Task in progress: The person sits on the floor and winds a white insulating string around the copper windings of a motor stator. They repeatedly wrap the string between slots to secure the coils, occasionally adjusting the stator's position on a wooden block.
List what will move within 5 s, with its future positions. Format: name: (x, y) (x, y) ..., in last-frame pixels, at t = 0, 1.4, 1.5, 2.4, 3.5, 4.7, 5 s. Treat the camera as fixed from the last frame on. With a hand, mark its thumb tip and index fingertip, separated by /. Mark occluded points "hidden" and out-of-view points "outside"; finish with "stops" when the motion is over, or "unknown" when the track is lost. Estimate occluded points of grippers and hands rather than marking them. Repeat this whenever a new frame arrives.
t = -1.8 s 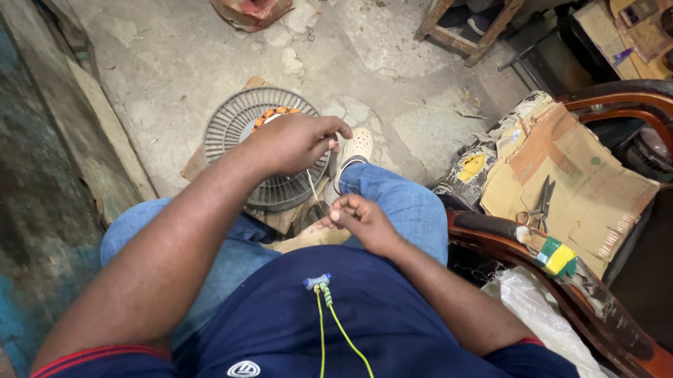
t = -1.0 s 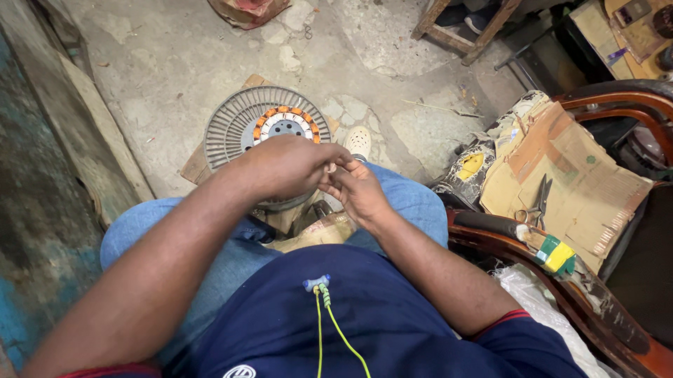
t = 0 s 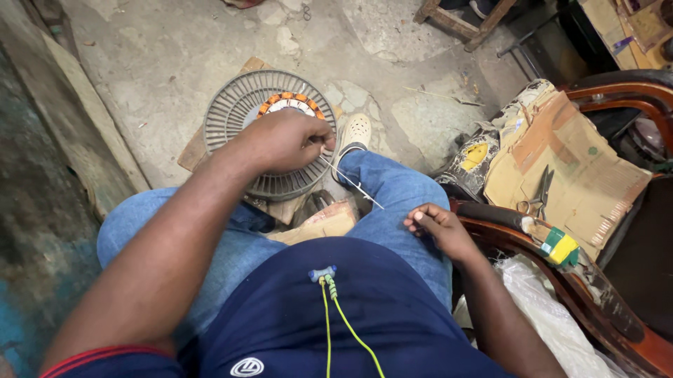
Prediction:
white insulating string: (355, 186) (386, 196) (386, 196) (396, 200) (427, 185) (328, 180) (328, 178)
left hand: (317, 147)/(329, 144) (307, 146)/(315, 143) (303, 150)/(313, 145) (315, 158)/(307, 147) (316, 165)/(313, 144) (416, 252)/(416, 225) (411, 235)/(405, 218)
right hand: (416, 209)/(408, 214) (486, 231)/(480, 229) (488, 234)/(480, 230) (512, 251)/(503, 246) (579, 239)/(571, 236) (434, 240)/(423, 221) (425, 225)/(410, 207)

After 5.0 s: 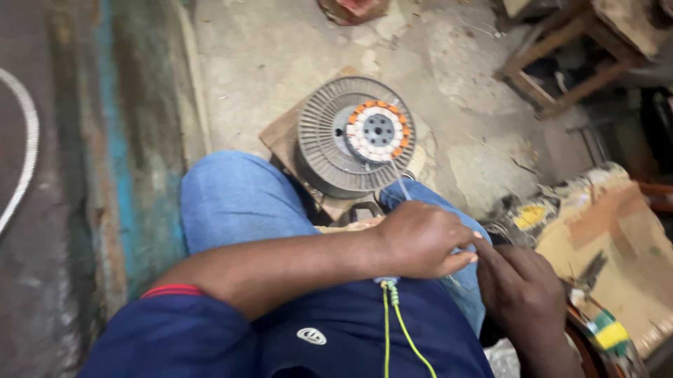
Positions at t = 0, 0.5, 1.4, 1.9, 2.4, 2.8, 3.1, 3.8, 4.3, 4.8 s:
white insulating string: (403, 186) (397, 176) (433, 236) (422, 190) (410, 180) (408, 186) (408, 178) (408, 172) (401, 168) (398, 166)
left hand: (472, 262)/(468, 244) (460, 239)/(450, 232) (427, 218)/(423, 204) (376, 180)/(397, 117) (388, 173)/(399, 123) (388, 172)/(398, 125) (386, 171)/(396, 127) (386, 174)/(400, 129) (383, 172)/(390, 156) (382, 170)/(386, 156)
right hand: (484, 258)/(476, 236) (473, 242)/(471, 225) (463, 234)/(470, 233) (440, 184)/(445, 179) (424, 167)/(427, 159) (421, 175)/(423, 166) (425, 171)/(422, 156) (417, 162)/(415, 149) (412, 161)/(410, 147) (405, 157)/(404, 146)

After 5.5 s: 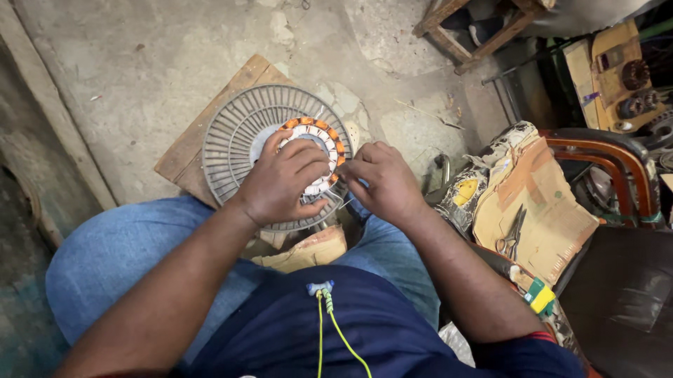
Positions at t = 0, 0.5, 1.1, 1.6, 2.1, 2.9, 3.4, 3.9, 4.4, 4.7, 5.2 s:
white insulating string: (339, 200) (340, 199) (338, 197) (333, 196) (330, 196) (327, 200) (338, 184) (328, 180) (327, 173) (334, 183) (329, 190)
left hand: (323, 204)/(328, 169) (318, 197)/(323, 171) (324, 197)/(322, 173) (321, 199)/(323, 174) (318, 197)/(325, 180) (321, 196)/(324, 181) (323, 197)/(325, 181) (323, 196)/(319, 184) (321, 196)/(327, 185) stops
right hand: (347, 180)/(344, 173) (345, 178)/(340, 170) (339, 179)/(334, 167) (335, 207)/(339, 194) (335, 204)/(338, 198) (332, 214)/(332, 208) (351, 183)/(356, 181) (339, 190)/(341, 183) (334, 163)/(333, 157) (343, 189)/(347, 179) (329, 203)/(336, 199)

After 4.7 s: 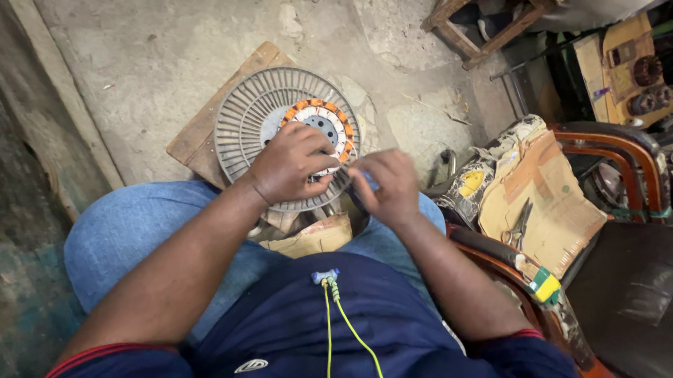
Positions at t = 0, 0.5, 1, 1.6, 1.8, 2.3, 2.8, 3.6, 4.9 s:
white insulating string: (342, 166) (336, 173) (357, 161) (345, 167) (341, 177) (349, 199) (345, 196) (342, 188) (343, 185)
right hand: (351, 172)/(355, 162) (336, 186)/(343, 183) (370, 237)/(376, 229) (343, 185)/(352, 173) (347, 193)/(352, 189) (363, 233)/(372, 213) (339, 183)/(344, 177) (347, 196)/(335, 188) (346, 203)/(335, 200)

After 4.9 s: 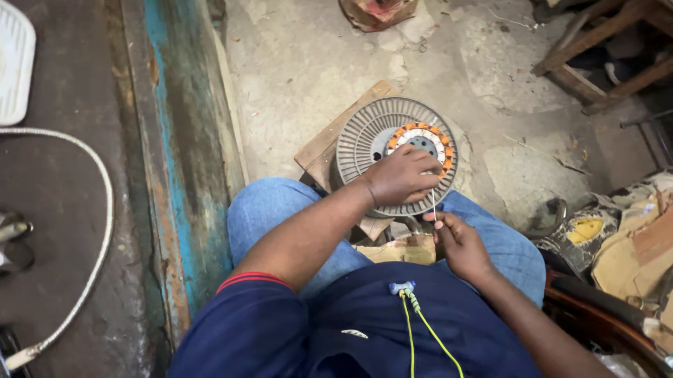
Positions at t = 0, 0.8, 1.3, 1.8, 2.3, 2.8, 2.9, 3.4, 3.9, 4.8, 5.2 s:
white insulating string: (434, 205) (430, 204) (430, 203) (430, 205) (476, 233) (504, 243) (502, 244) (511, 236) (528, 229) (465, 204) (449, 203)
left hand: (431, 193)/(441, 183) (430, 192)/(436, 179) (426, 192)/(430, 180) (423, 189)/(427, 177) (426, 188)/(423, 182) (428, 185)/(427, 181) (429, 186)/(428, 181) (430, 186)/(429, 180) (430, 189)/(427, 184) (427, 196)/(425, 193) (425, 198)/(424, 196)
right hand: (435, 221)/(424, 217) (429, 227)/(418, 220) (432, 227)/(427, 229) (432, 230)/(421, 229) (530, 295)/(523, 281) (596, 320)/(604, 311) (593, 324)/(601, 312) (622, 312)/(627, 299) outside (512, 195)/(513, 189) (474, 188)/(477, 180)

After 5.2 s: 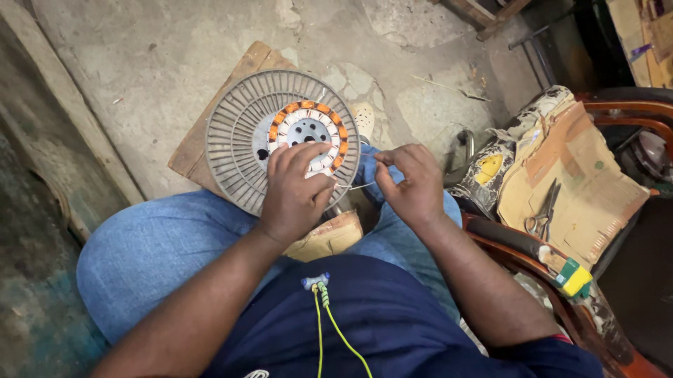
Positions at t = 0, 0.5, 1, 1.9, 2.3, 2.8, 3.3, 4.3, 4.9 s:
white insulating string: (357, 187) (356, 184) (358, 190) (355, 186) (357, 190) (352, 189) (349, 188) (357, 180) (330, 186)
left hand: (331, 188)/(329, 187) (331, 189)/(329, 188) (332, 188)/(329, 189) (331, 189)/(324, 191) (330, 189)/(323, 191) (330, 187)/(324, 189) (330, 186)/(322, 187) (325, 174)/(321, 170) (323, 171)/(318, 168)
right hand: (381, 164)/(381, 157) (383, 164)/(383, 158) (384, 171)/(380, 160) (377, 163)/(369, 149) (384, 166)/(373, 153) (371, 161)/(363, 152) (358, 154)/(345, 145) (367, 161)/(370, 139) (325, 195)/(330, 180)

